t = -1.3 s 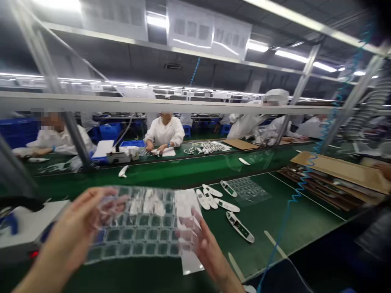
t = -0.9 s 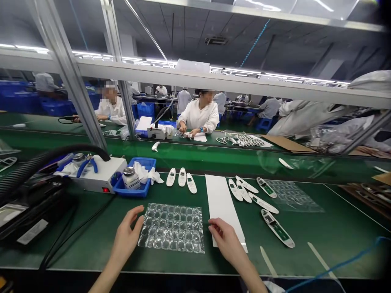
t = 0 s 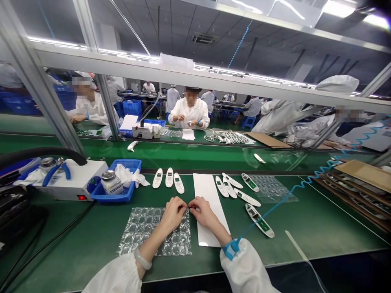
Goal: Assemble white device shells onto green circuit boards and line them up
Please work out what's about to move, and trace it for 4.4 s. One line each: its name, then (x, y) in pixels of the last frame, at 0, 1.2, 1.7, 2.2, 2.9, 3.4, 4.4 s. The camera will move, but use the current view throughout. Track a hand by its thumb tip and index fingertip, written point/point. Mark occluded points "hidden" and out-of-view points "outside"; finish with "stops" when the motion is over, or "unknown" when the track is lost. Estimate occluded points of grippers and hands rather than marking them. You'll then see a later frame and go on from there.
left hand: (185, 207)/(186, 209) (165, 213)/(172, 208) (159, 218)/(167, 221) (153, 222)/(159, 216) (137, 253)/(150, 250) (139, 259)/(150, 255) (167, 256)/(177, 246)
right hand: (193, 209)/(188, 208) (194, 211)/(190, 214) (194, 214)/(190, 218) (171, 215)/(162, 218) (168, 219)/(158, 220) (185, 235)/(193, 241) (190, 212)/(189, 216)

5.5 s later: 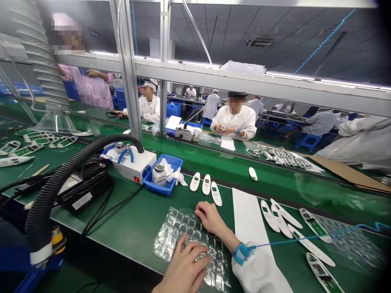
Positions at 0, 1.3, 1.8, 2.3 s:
clear plastic sheet of display lenses: (188, 238) (192, 242) (195, 243) (193, 241)
left hand: (203, 268)/(214, 262) (170, 217)/(175, 221) (169, 231)/(174, 225) (177, 237)/(181, 224)
right hand: (195, 210)/(197, 216) (225, 236)/(220, 238) (229, 251)/(222, 248) (211, 260)/(206, 238)

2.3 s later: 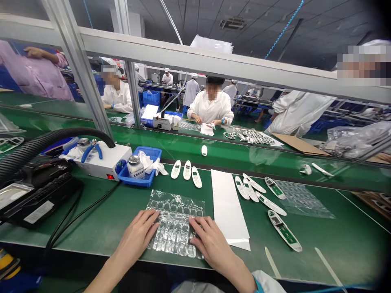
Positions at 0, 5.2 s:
left hand: (159, 225)/(163, 212) (205, 274)/(201, 260)
right hand: (193, 237)/(187, 219) (211, 241)/(206, 231)

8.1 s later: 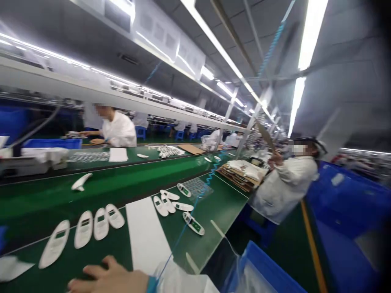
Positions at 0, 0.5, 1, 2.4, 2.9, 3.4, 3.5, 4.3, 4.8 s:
white front shell with display window: (184, 209) (184, 209) (184, 209) (184, 209) (180, 206) (143, 285) outside outside outside

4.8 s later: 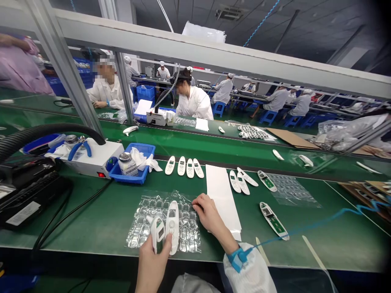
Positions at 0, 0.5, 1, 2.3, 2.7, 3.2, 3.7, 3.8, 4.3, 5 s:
white device body with green circuit board: (158, 234) (158, 234) (162, 239) (155, 248) (116, 280) outside outside outside outside outside
white front shell with display window: (172, 227) (171, 226) (174, 232) (164, 244) (115, 279) outside outside outside outside outside
left hand: (173, 232)/(168, 235) (172, 230)/(167, 234) (176, 236)/(172, 242) (169, 247)/(167, 252) (135, 271)/(134, 273) outside outside outside outside (86, 289)/(94, 268)
right hand: (197, 204)/(193, 206) (199, 201)/(198, 206) (182, 212)/(181, 220) (175, 223)/(178, 226) (132, 254)/(138, 250) outside outside outside (71, 286)/outside outside/(78, 287)

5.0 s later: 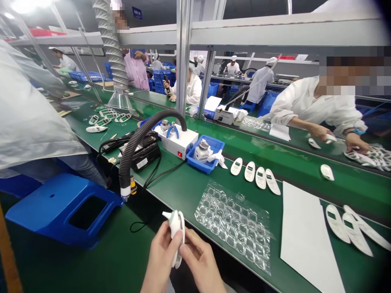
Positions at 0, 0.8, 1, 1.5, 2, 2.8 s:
white device body with green circuit board: (175, 232) (242, 278) (262, 282) (302, 256) (304, 252) (272, 253)
white front shell with display window: (181, 238) (251, 283) (270, 288) (310, 262) (312, 259) (274, 252)
right hand: (180, 245)/(175, 225) (256, 275)/(231, 256) (276, 281)/(252, 266) (320, 224)/(314, 223) (327, 223)/(327, 227) (282, 235)/(285, 245)

